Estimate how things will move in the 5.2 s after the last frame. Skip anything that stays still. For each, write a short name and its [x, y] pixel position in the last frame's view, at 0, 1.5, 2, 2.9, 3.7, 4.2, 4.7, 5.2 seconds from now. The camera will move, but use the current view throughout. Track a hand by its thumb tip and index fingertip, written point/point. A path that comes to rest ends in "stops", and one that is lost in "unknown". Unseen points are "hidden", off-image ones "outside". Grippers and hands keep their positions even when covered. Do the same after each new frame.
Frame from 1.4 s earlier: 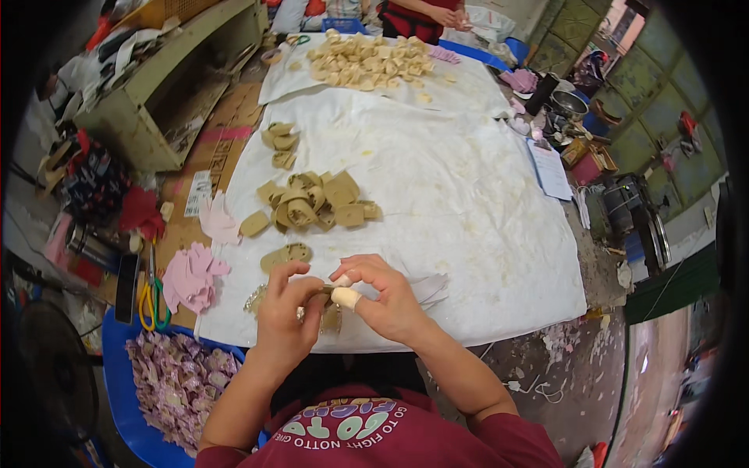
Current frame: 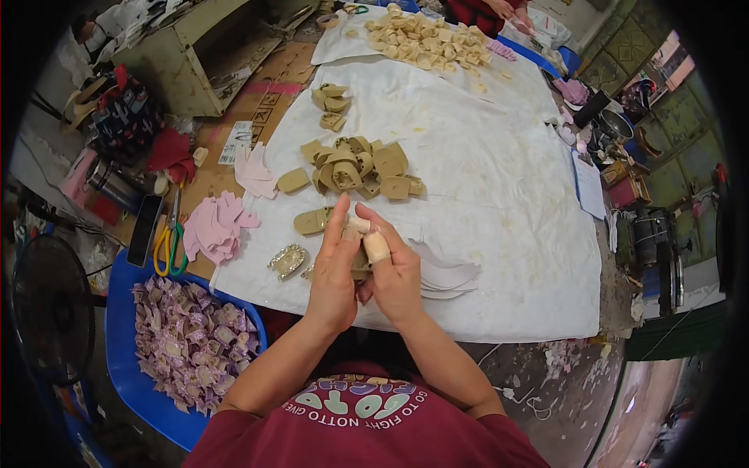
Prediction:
tan plastic shoe sole with glittery trim: [360, 262] [370, 277] [370, 277] [363, 253] [309, 254] [305, 246] stops
curved grey fabric strip: hidden hidden hidden hidden [439, 270] [439, 270] [444, 270] [314, 221]
left hand: [349, 237]/[346, 201] [367, 290]/[372, 223] [349, 291]/[362, 250] [373, 266]/[349, 245] [327, 267]/[315, 249] [302, 268]/[289, 223] [416, 309]/[428, 288] [305, 212]/[320, 198]
right hand: [367, 238]/[357, 217] [389, 253]/[372, 242] [392, 266]/[381, 254] [383, 238]/[368, 226] [326, 260]/[331, 223] [467, 283]/[473, 274] [490, 273]/[490, 264] [376, 239]/[377, 220]

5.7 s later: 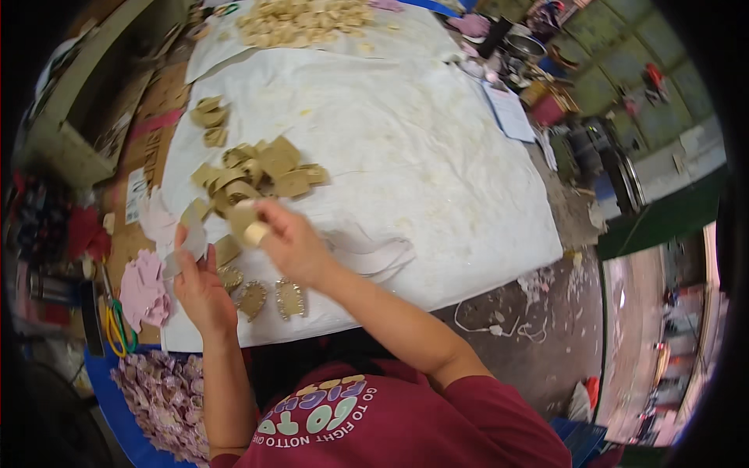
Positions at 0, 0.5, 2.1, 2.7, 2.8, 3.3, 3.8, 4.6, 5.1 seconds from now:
tan plastic shoe sole with holes: [245, 222] [287, 254] [295, 286] [295, 288] [296, 293] [305, 286] [299, 279] [299, 297] [292, 279]
curved grey fabric strip: [191, 240] [243, 267] [269, 281] [284, 282] [285, 284] [288, 295] [299, 294] [318, 294] [318, 308]
left hand: [179, 246]/[185, 221] [250, 258]/[276, 234] [259, 289]/[273, 267] [267, 281]/[276, 274] [279, 285]/[285, 274] [278, 276]/[291, 263] [288, 278]/[281, 268] [295, 316]/[298, 311] [291, 292]/[291, 289]
right hand: [250, 231]/[238, 212] [301, 263]/[281, 232] [326, 300]/[317, 282] [319, 293]/[324, 283] [319, 298]/[321, 288] [309, 284]/[317, 277] [305, 287]/[317, 274] [338, 287]/[320, 271] [328, 294]/[315, 274]

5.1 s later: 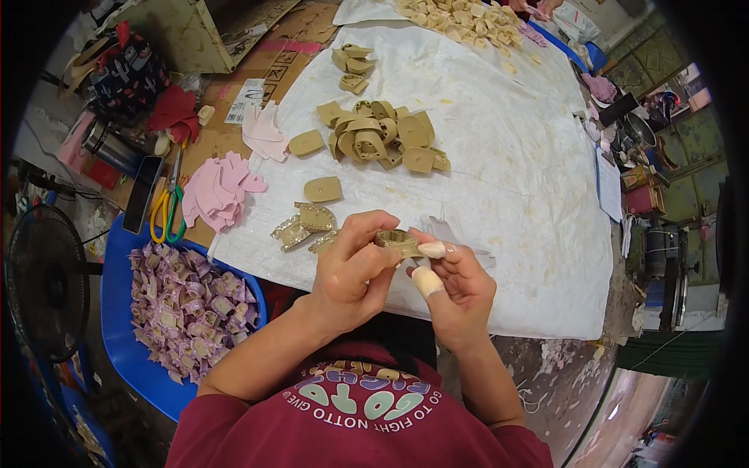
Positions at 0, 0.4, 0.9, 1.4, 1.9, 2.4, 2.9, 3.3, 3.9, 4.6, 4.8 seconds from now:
tan plastic shoe sole with holes: [397, 245] [404, 263] [372, 242] [364, 231] [358, 235] [364, 232] [360, 237] [371, 263] [359, 248] [374, 218] [370, 213]
left hand: [386, 256]/[397, 253] [410, 264]/[401, 249] [379, 245]/[383, 216] [372, 212]/[404, 185] [378, 196]/[376, 158] [383, 207]/[388, 167] [391, 285]/[359, 172] [361, 273]/[410, 240] [376, 264]/[375, 225] [401, 234]/[378, 211] [402, 227]/[375, 206]
right hand: [423, 272]/[422, 249] [425, 267]/[429, 254] [415, 250]/[421, 244] [404, 250]/[405, 207] [388, 224]/[381, 183] [385, 267]/[391, 199] [382, 264]/[375, 205] [401, 258]/[387, 248] [412, 235]/[397, 228] [418, 203]/[400, 189] [413, 205]/[395, 189]

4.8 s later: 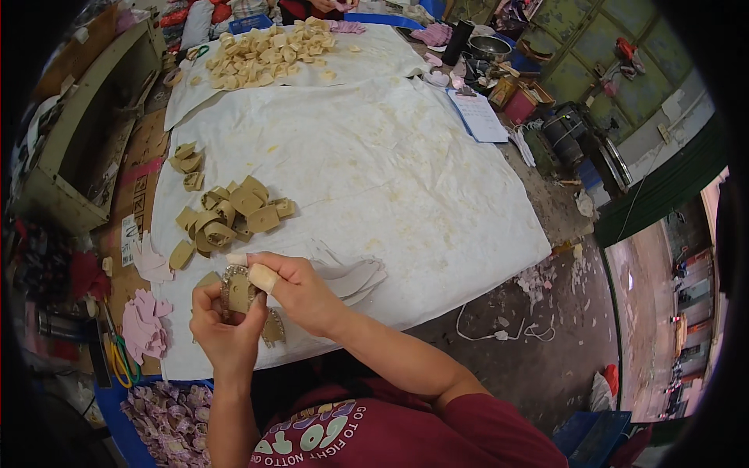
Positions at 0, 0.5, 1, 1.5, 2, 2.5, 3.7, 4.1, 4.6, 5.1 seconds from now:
tan plastic shoe sole with holes: [240, 290] [235, 288] [230, 334] [228, 331] [226, 329] [226, 329] hidden hidden hidden hidden
tan plastic shoe sole: [209, 281] [209, 281] [209, 281] [209, 281] [209, 281] [209, 281] [243, 332] [261, 319] [253, 316] [254, 300]
curved grey fabric strip: hidden hidden [335, 276] [335, 276] [325, 273] [305, 279] [238, 264] [244, 288] [235, 298] [252, 295]
left hand: [260, 291]/[231, 287] [236, 299]/[221, 274] [196, 318]/[222, 295] [213, 314]/[204, 311] [335, 328]/[330, 312] [316, 289]/[318, 268] [194, 275]/[207, 252] [212, 292]/[227, 270] [216, 301]/[237, 277] [231, 307]/[240, 289]
right hand: [255, 270]/[238, 265] [247, 281]/[237, 263] [234, 322]/[242, 342] [330, 299]/[329, 292] [355, 281]/[350, 275] [342, 279]/[330, 267] [260, 335]/[251, 307] [282, 315]/[271, 294] [278, 318]/[267, 301] [285, 311]/[274, 297]

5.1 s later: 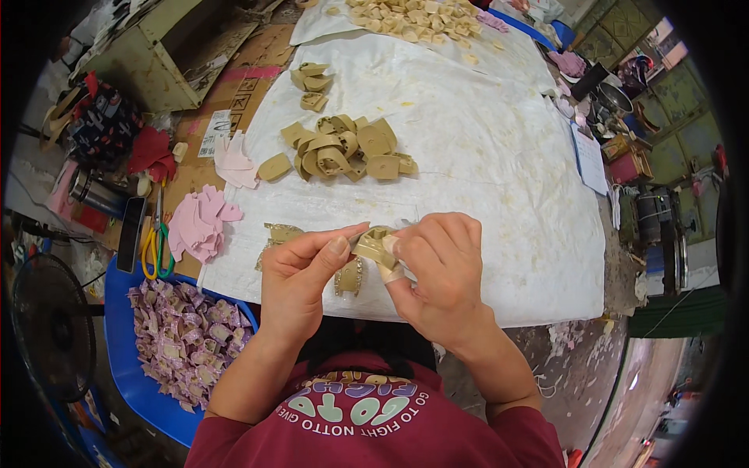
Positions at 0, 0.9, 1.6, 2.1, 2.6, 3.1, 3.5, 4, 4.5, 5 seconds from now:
tan plastic shoe sole: [377, 246] [372, 259] [355, 266] [369, 274] [371, 244] [376, 291] [378, 353] [424, 351] [472, 318] [438, 279]
curved grey fabric strip: [355, 238] [357, 262] [385, 257] [398, 275] [389, 298] [381, 317] hidden hidden hidden hidden
left hand: [343, 243]/[357, 228] [355, 245]/[371, 236] [343, 279]/[340, 266] [359, 297]/[361, 289] [356, 262]/[364, 250] [379, 289]/[369, 276] [380, 333]/[379, 329] [401, 310]/[432, 269] [458, 279]/[450, 227] [443, 248]/[439, 215]
right hand: [396, 269]/[399, 251] [386, 266]/[395, 256] [378, 295]/[398, 233] [416, 278]/[402, 258] [395, 268]/[391, 237] [396, 293]/[393, 274] [410, 341]/[414, 336] [460, 355]/[471, 332] [473, 296]/[498, 257] [421, 297]/[430, 236]

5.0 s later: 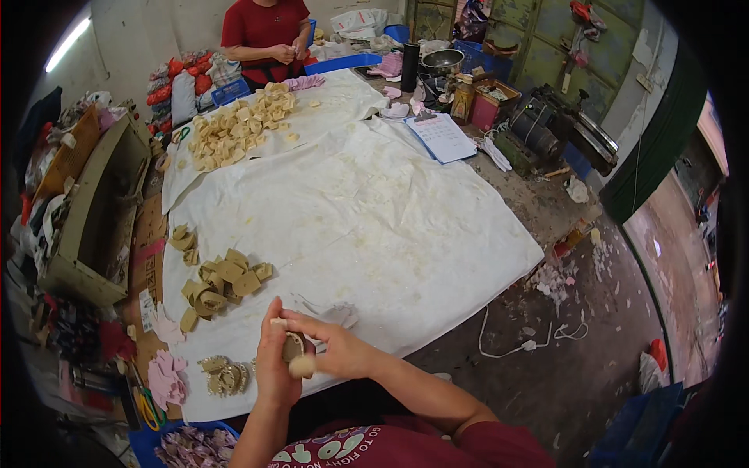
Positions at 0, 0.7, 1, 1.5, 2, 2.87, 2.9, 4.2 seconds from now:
tan plastic shoe sole: [294, 350] [235, 368] [253, 368] [268, 364] [276, 341] [295, 319] [290, 316] hidden
left hand: [279, 328]/[281, 302] [233, 390]/[208, 326] [263, 383]/[214, 330] [272, 375]/[261, 348] [292, 347]/[266, 331] [286, 323]/[271, 296] [283, 323]/[267, 292] [244, 343]/[236, 336]
right hand: [295, 368]/[280, 321] [230, 370]/[212, 348] [264, 349]/[250, 339] [283, 355]/[277, 352] [290, 318]/[277, 319] [309, 310]/[301, 300] [311, 310]/[303, 303] [333, 331]/[329, 327]

